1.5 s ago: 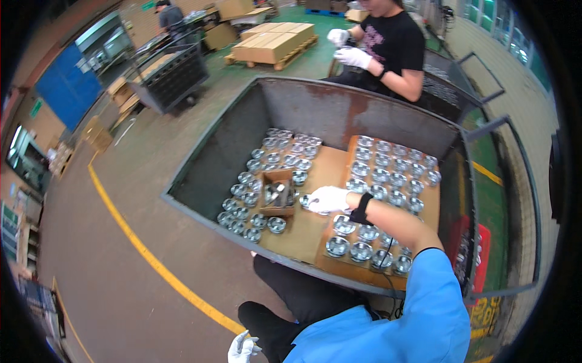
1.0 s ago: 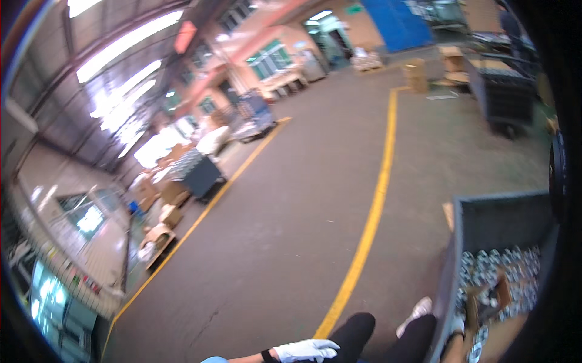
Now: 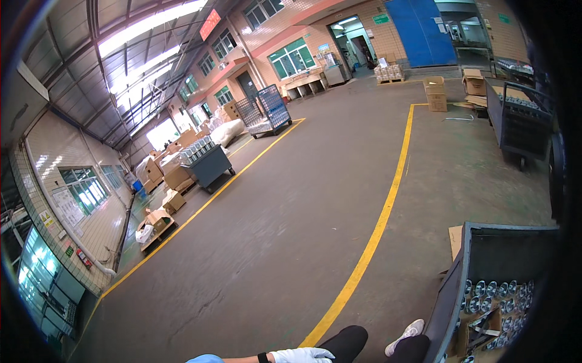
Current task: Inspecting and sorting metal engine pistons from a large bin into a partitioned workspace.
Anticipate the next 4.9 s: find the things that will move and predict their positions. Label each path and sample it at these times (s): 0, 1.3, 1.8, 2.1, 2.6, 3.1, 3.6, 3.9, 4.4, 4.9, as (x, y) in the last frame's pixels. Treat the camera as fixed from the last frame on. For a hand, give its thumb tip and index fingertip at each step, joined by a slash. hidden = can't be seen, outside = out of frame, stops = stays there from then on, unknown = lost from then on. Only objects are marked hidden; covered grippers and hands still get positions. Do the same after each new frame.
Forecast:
left hand: outside/(332, 362) outside outside/(356, 358) outside/(357, 358) (347, 354)/outside (314, 349)/(357, 342) outside/(355, 341) outside/(353, 341) outside/(343, 360) outside/(347, 343)
right hand: (439, 339)/(443, 336) outside/(452, 356) (405, 357)/(400, 344) (402, 361)/(395, 346) outside/(367, 355) outside/(356, 359) outside/(355, 362) outside/(354, 362) outside outside

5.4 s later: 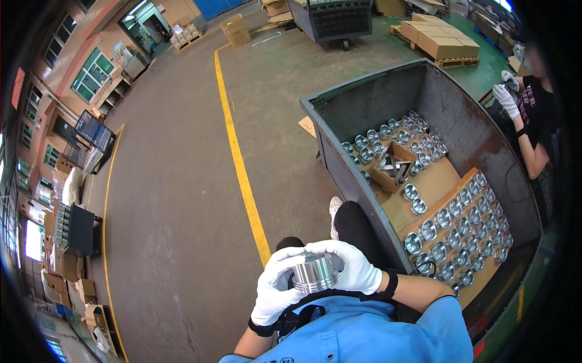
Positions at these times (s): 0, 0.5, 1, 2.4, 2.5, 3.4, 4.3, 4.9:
metal engine piston: (315, 272) (311, 269) (307, 268) (320, 248) (322, 245) (322, 260) (314, 260) (303, 249)
left hand: (310, 288)/(302, 259) (308, 283)/(298, 255) (306, 281)/(298, 259) outside outside (305, 279)/(326, 234) (315, 281)/(299, 246) (290, 266)/(297, 224)
right hand: (318, 278)/(311, 249) (317, 276)/(308, 250) (318, 273)/(310, 238) (332, 253)/(331, 249) (332, 252)/(332, 242) (339, 267)/(336, 263) (330, 267)/(327, 238) (320, 267)/(330, 228)

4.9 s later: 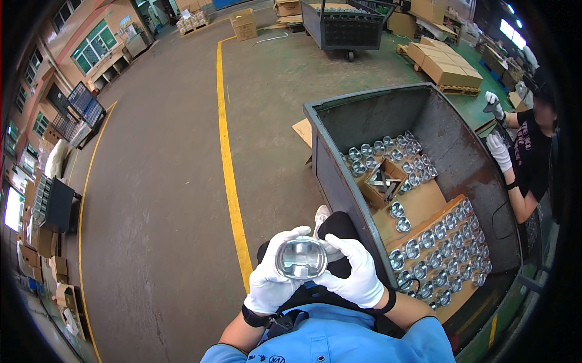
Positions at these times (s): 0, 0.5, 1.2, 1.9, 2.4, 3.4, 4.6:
metal engine piston: (301, 259) (332, 265) (450, 322) (434, 325) stops
metal engine piston: (397, 210) (397, 210) (397, 210) (397, 210) (394, 211) (368, 220) (357, 252)
left hand: (285, 274)/(295, 231) (323, 278)/(335, 233) (358, 273)/(385, 252) (364, 271)/(385, 254) (371, 277)/(393, 261) (369, 273)/(388, 256) (334, 264)/(336, 240)
right hand: (313, 277)/(328, 239) (336, 291)/(358, 239) (443, 326)/(453, 323) (437, 265)/(437, 259) (403, 209)/(403, 211) (360, 207)/(363, 217) (365, 218)/(358, 230)

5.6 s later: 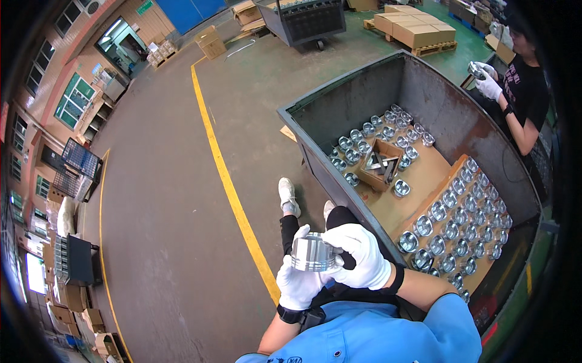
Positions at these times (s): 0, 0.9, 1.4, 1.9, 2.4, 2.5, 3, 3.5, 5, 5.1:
metal engine piston: (313, 253) (312, 253) (317, 261) (322, 259) (317, 263) (316, 264) (311, 265) (317, 266) (309, 271) (304, 271)
left hand: (283, 259)/(306, 227) (322, 276)/(293, 234) (344, 282)/(296, 235) (329, 270)/(310, 237) (317, 268)/(315, 245) (319, 273)/(309, 245) (323, 277)/(306, 248) (321, 272)/(311, 248) (313, 288)/(316, 243) (304, 290)/(314, 243)
right hand: (327, 267)/(329, 238) (330, 259)/(328, 231) (334, 264)/(329, 237) (331, 269)/(328, 237) (330, 269)/(326, 239) (330, 266)/(323, 238) (326, 265)/(317, 243) (332, 264)/(319, 239) (327, 280)/(320, 258) (324, 294)/(326, 252)

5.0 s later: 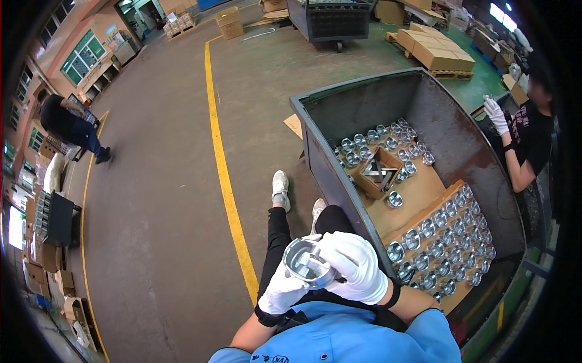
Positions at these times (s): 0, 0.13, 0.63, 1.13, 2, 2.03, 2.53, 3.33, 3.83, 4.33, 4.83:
metal engine piston: (308, 262) (304, 261) (303, 263) (308, 266) (293, 243) (291, 242) (275, 237) (278, 233) (286, 254) (277, 264) (281, 273)
flat metal file: hidden hidden hidden hidden hidden hidden (377, 170) (411, 185) (422, 165) (401, 197) (386, 226)
left hand: (305, 281)/(311, 236) (295, 282)/(310, 235) (297, 281)/(293, 232) (296, 295)/(287, 245) (285, 263)/(278, 218) (282, 261)/(276, 218) (247, 224)/(285, 218) (259, 222)/(291, 223) (308, 267)/(269, 234) (306, 281)/(262, 246) (293, 281)/(276, 276)
right hand: (319, 275)/(319, 251) (314, 289)/(327, 245) (311, 285)/(323, 244) (321, 272)/(319, 240) (353, 241)/(357, 194) (362, 229)/(366, 184) (383, 170)/(387, 173) (406, 180)/(405, 182) (422, 198)/(412, 194) (401, 225)/(393, 221) (393, 242)/(384, 239)

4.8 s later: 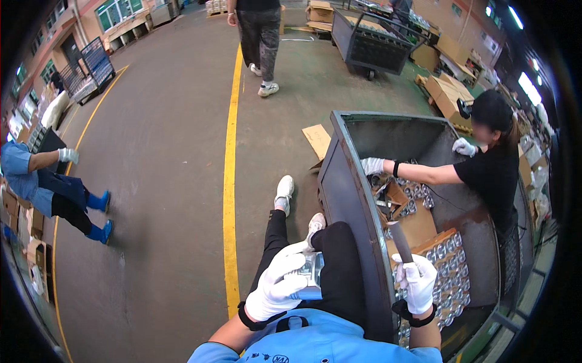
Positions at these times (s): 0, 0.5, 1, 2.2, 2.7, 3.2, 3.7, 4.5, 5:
metal engine piston: (306, 275) (301, 284) (303, 289) (306, 292) (306, 288) (308, 291) (314, 296) (302, 282) (297, 246)
flat metal file: (402, 248) (354, 297) (355, 297) (359, 297) (357, 293) (363, 295) (360, 302) (433, 193) (391, 204)
left hand: (311, 284)/(307, 277) (302, 305)/(302, 275) (297, 309)/(308, 280) (302, 314)/(310, 282) (302, 310)/(309, 275) (302, 312)/(313, 280) (306, 319)/(320, 285) (305, 299)/(311, 267) (304, 268)/(287, 219)
right hand: (407, 262)/(396, 259) (385, 295)/(386, 281) (391, 291)/(391, 278) (392, 286)/(394, 275) (390, 284)/(390, 274) (394, 285)/(394, 274) (390, 288)/(389, 277) (432, 218)/(422, 220) (389, 214)/(387, 217)

